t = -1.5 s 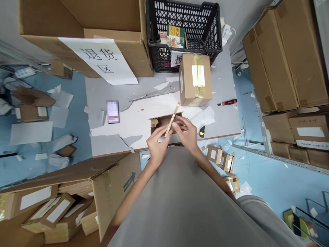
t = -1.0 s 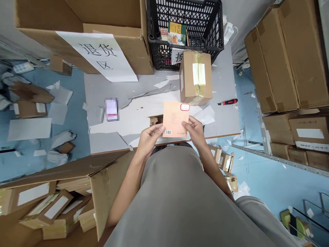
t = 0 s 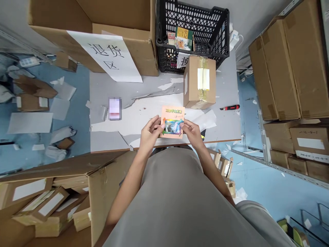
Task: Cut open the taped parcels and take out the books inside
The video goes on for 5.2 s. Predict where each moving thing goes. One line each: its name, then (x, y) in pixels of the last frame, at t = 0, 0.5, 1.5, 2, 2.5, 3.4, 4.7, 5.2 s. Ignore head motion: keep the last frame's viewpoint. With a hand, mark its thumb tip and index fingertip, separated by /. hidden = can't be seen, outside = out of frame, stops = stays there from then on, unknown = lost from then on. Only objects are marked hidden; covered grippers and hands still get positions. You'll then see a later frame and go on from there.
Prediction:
small peach-colored book: (173, 122) (173, 124) (174, 124) (174, 122) (180, 124) (167, 121) (178, 36) (178, 36)
white wrapping sheet: (205, 121) (205, 121) (205, 121) (205, 121) (205, 121) (205, 121) (201, 122) (189, 131)
left hand: (167, 125)/(163, 117) (167, 129)/(163, 127) (164, 122)/(162, 126) (174, 132)/(176, 124) (176, 131)/(176, 123) (168, 123)/(167, 117) (178, 121)/(175, 120) (184, 136)/(178, 114)
right hand: (180, 123)/(175, 120) (180, 124)/(176, 123) (179, 121)/(181, 127) (170, 125)/(169, 123) (176, 122)/(175, 124) (173, 128)/(171, 125) (191, 132)/(195, 124) (193, 134)/(197, 136)

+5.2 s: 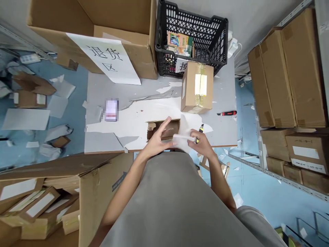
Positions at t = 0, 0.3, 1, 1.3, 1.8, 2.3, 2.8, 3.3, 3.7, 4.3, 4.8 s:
small open cardboard box: (162, 130) (162, 130) (162, 130) (162, 130) (162, 130) (174, 131) (204, 151) (217, 202) (239, 228) outside hidden
white wrapping sheet: (185, 136) (170, 139) (169, 131) (163, 127) (168, 128) (168, 128) (168, 128) (168, 128) (168, 128) hidden hidden
left hand: (177, 142)/(173, 120) (169, 135)/(170, 126) (165, 132)/(165, 129) (159, 131)/(160, 128) (147, 135)/(146, 132) (160, 142)/(156, 137) (177, 152)/(173, 143) (188, 182)/(186, 169) (206, 197)/(204, 184) (236, 223)/(238, 214) (220, 198)/(218, 195)
right hand: (188, 140)/(192, 142) (178, 129)/(181, 127) (172, 137)/(165, 131) (168, 129)/(166, 125) (188, 129)/(187, 127) (183, 139)/(184, 130) (203, 159)/(204, 147) (208, 204)/(210, 191) (222, 222)/(222, 209) outside/(245, 241) (233, 203)/(228, 196)

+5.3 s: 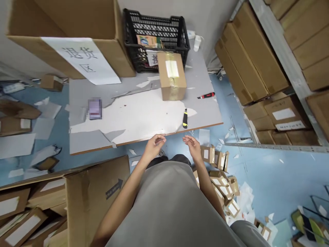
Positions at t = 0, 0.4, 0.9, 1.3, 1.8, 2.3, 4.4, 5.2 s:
taped cardboard parcel with white labels: (172, 75) (172, 75) (172, 75) (172, 75) (170, 75) (166, 79) (147, 100) (152, 114)
left hand: (167, 140)/(164, 140) (146, 126)/(145, 128) (161, 101)/(160, 100) (161, 94)/(160, 90) (160, 95)/(157, 90) (157, 97)/(150, 94) (137, 115)/(133, 112) (127, 112)/(127, 115)
right hand: (186, 138)/(184, 137) (165, 120)/(165, 121) (180, 94)/(180, 95) (185, 89)/(187, 89) (181, 91)/(184, 89) (166, 103)/(173, 97) (165, 104)/(166, 108) (170, 108)/(171, 107)

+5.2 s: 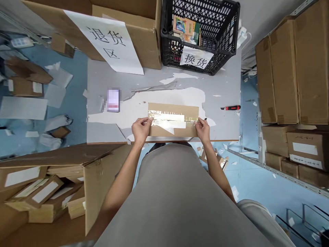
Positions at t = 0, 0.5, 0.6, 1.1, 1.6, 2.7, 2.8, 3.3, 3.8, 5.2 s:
taped cardboard parcel with white labels: (173, 120) (173, 122) (173, 119) (174, 116) (173, 118) (173, 120) (177, 119) (189, 119) (180, 118) (172, 121)
left hand: (152, 118)/(150, 119) (149, 128)/(149, 128) (153, 136)/(150, 128) (154, 126)/(153, 123) (150, 126)/(152, 126) (151, 120)/(151, 119) (155, 120)/(154, 118) (199, 137)/(199, 124) (167, 125)/(163, 120) (148, 123)/(147, 122)
right hand: (195, 121)/(195, 118) (197, 132)/(196, 129) (192, 136)/(192, 131) (193, 127)/(191, 124) unknown

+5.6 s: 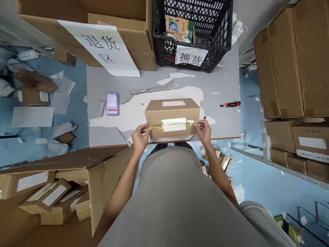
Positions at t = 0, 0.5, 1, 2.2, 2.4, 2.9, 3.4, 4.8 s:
taped cardboard parcel with white labels: (172, 119) (174, 119) (173, 123) (173, 122) (173, 122) (173, 122) (173, 121) (161, 122)
black and yellow utility knife: (204, 121) (204, 121) (203, 128) (159, 123) (157, 122) (153, 121) (171, 121) (196, 123)
left hand: (150, 128)/(148, 125) (150, 127)/(148, 125) (151, 125)/(148, 124) (156, 127)/(156, 120) (157, 127)/(157, 120) (156, 127)/(156, 120) (155, 126)/(154, 120) (138, 121)/(134, 121)
right hand: (195, 123)/(198, 123) (195, 124)/(199, 125) (201, 119)/(203, 123) (162, 125)/(165, 123) (161, 125)/(165, 122) (163, 122)/(162, 121) (174, 126)/(177, 124) (189, 119)/(191, 123)

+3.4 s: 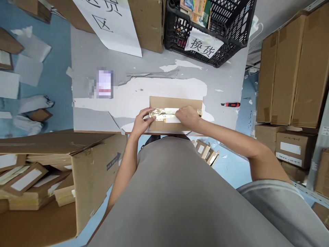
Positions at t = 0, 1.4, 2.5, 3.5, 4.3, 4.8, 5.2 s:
taped cardboard parcel with white labels: (175, 114) (162, 113) (175, 109) (170, 110) (173, 110) (177, 108) (169, 108)
black and yellow utility knife: (176, 114) (200, 119) (202, 110) (143, 113) (151, 133) (191, 138) (203, 114)
left hand: (156, 117)/(155, 110) (136, 108)/(131, 108) (158, 96)/(155, 87) (152, 100)/(151, 93) (153, 97)/(151, 91) (171, 107)/(157, 86) (165, 105)/(150, 87)
right hand: (177, 119)/(179, 117) (192, 114)/(192, 118) (195, 110)/(199, 118) (152, 129)/(157, 113) (163, 148)/(159, 132) (189, 141)/(184, 127) (200, 120)/(198, 109)

